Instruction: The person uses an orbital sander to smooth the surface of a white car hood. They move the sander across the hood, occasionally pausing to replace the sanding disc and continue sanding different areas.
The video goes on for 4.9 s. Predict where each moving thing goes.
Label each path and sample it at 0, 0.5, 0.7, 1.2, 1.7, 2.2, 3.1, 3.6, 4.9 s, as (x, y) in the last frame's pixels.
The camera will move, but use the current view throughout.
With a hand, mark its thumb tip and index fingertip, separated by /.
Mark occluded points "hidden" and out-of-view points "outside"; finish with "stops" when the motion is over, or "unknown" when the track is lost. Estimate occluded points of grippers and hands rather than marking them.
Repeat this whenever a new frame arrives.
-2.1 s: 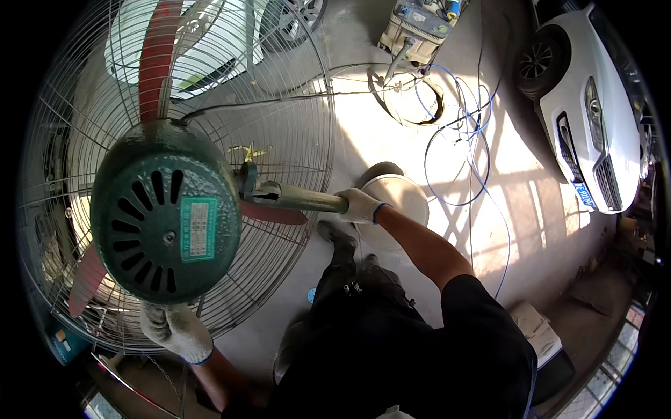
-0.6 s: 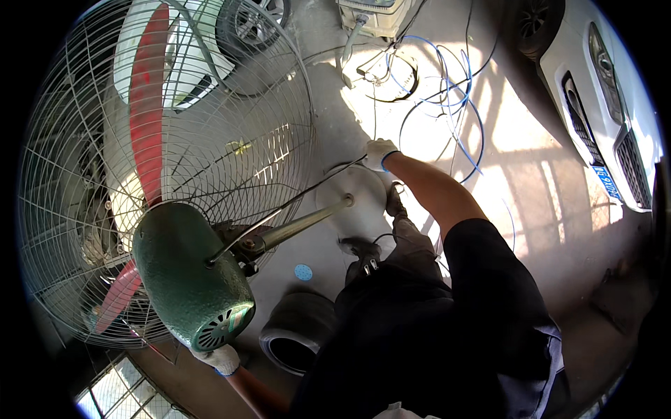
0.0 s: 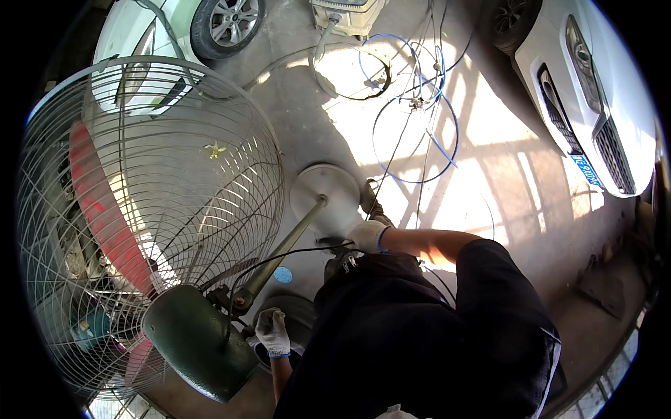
green pedestal fan with red blades: (194, 330) (194, 330) (194, 330) (194, 330) (189, 319) (196, 342) (177, 317) (179, 356) (283, 398)
black fan power cord: (315, 248) (305, 253) (316, 253) (341, 211) hidden hidden hidden hidden hidden
left hand: (274, 313)/(277, 313) (292, 318)/(292, 319) (296, 315)/(297, 317) (290, 319)/(293, 321) (243, 345)/(248, 341) (212, 361)/(221, 350) (226, 346)/(234, 340) (185, 362)/(205, 362) (265, 418)/(282, 411)
right hand: (349, 247)/(355, 244) (310, 279)/(324, 280) (339, 242)/(342, 238) (388, 222)/(389, 220) (288, 279)/(290, 264) (263, 258)/(253, 245) (263, 233)/(257, 215) (247, 277)/(245, 257) (301, 353)/(298, 342)

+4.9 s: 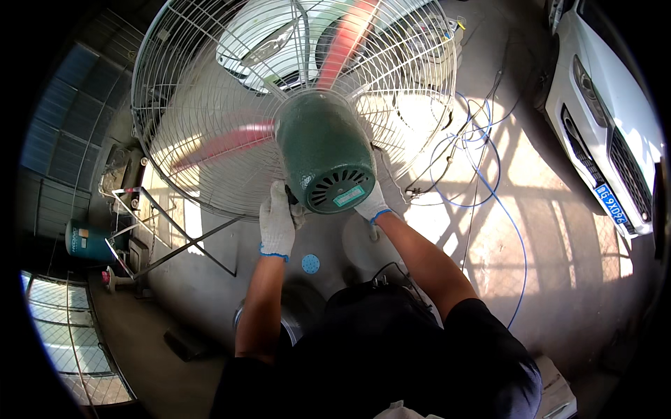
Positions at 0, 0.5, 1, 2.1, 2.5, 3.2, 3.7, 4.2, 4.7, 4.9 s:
green pedestal fan with red blades: (323, 149) (294, 167) (298, 173) (305, 172) (308, 171) (289, 179) stops
left hand: (275, 177)/(294, 196) (237, 207)/(259, 219) (243, 213)/(263, 228) (248, 211)/(267, 229) (251, 213)/(269, 229) (238, 210)/(231, 188) (321, 203)/(318, 176) (333, 216)/(329, 194) (320, 206)/(321, 185) (308, 228)/(307, 205)
right hand: (341, 187)/(344, 178) (323, 208)/(319, 193) (327, 215)/(328, 204) (332, 214)/(328, 200) (334, 215)/(330, 199) (320, 245)/(304, 234) (251, 212)/(238, 198) (262, 230)/(242, 210) (258, 222)/(240, 203) (311, 208)/(294, 182)

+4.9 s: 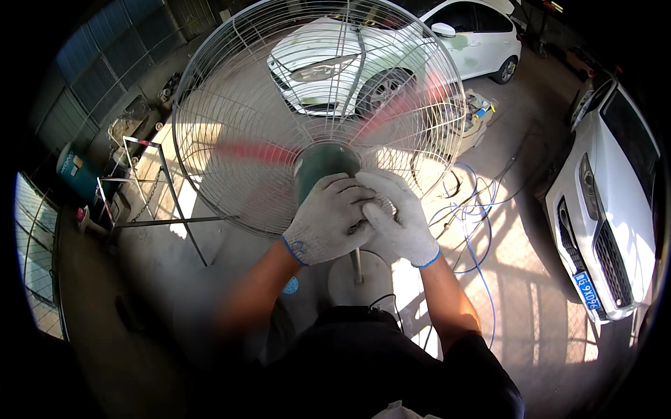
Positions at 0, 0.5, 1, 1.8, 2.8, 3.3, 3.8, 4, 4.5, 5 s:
left hand: (358, 225)/(364, 206) (287, 331)/(284, 334) (229, 326)/(234, 329) (202, 272)/(204, 277) (183, 189)/(185, 194) (206, 166)/(206, 172) (225, 145)/(224, 150) (245, 112)/(244, 116) (293, 61)/(294, 64) (316, 48)/(317, 50)
right hand: (368, 209)/(362, 184) (338, 310)/(339, 309) (284, 311)/(289, 310) (249, 263)/(258, 263) (216, 211)/(221, 214) (246, 152)/(249, 155) (269, 96)/(271, 99) (288, 69)/(291, 70) (338, 32)/(343, 28) (352, 28)/(356, 27)

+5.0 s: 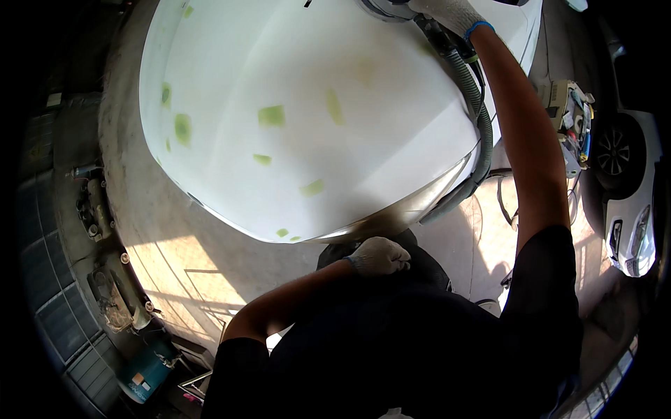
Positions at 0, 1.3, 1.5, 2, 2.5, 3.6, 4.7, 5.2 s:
orbital sander with hose: (404, 8) (298, 157) (239, 205) (280, 180) (423, 54) outside (255, 73) (323, 47)
left hand: (401, 263)/(404, 259) (247, 203)/(237, 178) (228, 196)/(223, 184) (266, 156)/(266, 149) (212, 133)/(202, 119) (215, 116)/(201, 101) stops
right hand: (420, 25)/(420, 9) (301, 191)/(316, 162) (259, 225)/(266, 191) (285, 189)/(303, 156) (425, 87)/(429, 85) outside (272, 89)/(275, 63) (328, 78)/(341, 71)

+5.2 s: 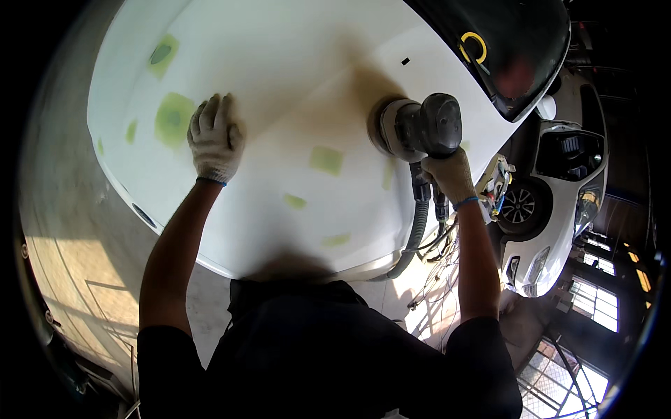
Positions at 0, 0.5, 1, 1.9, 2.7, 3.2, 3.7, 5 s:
orbital sander with hose: (421, 127) (431, 112) (462, 90) (418, 80) (445, 71) (457, 50) (412, 128) (386, 111)
right hand: (422, 161)/(426, 155) (439, 135)/(441, 138) (465, 111)/(465, 114) (428, 112)/(430, 111) (450, 97)/(452, 100) (459, 69)/(461, 71) (420, 158)/(422, 158) (392, 147)/(397, 156)

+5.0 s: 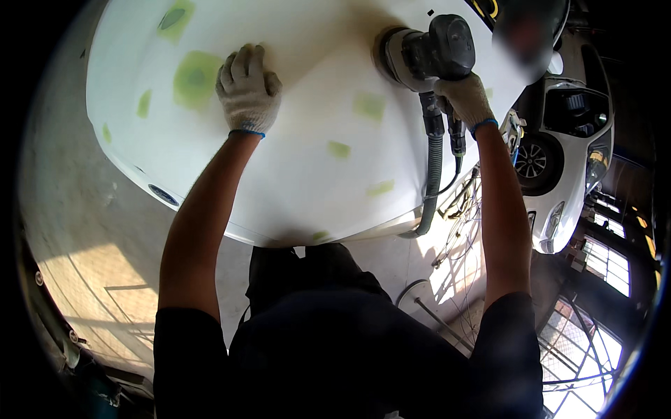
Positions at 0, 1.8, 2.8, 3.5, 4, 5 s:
orbital sander with hose: (428, 53) (375, 66) (339, 120) (453, 36) (296, 170) (332, 159)
left hand: (270, 72)/(263, 47) (370, 63)/(339, 58) (266, 42)/(277, 4) (231, 6)/outside stops
right hand: (437, 88)/(442, 96) (379, 113)/(391, 84) (327, 156)/(348, 141) (453, 51)/(453, 58) (296, 208)/(331, 171) (327, 189)/(347, 168)

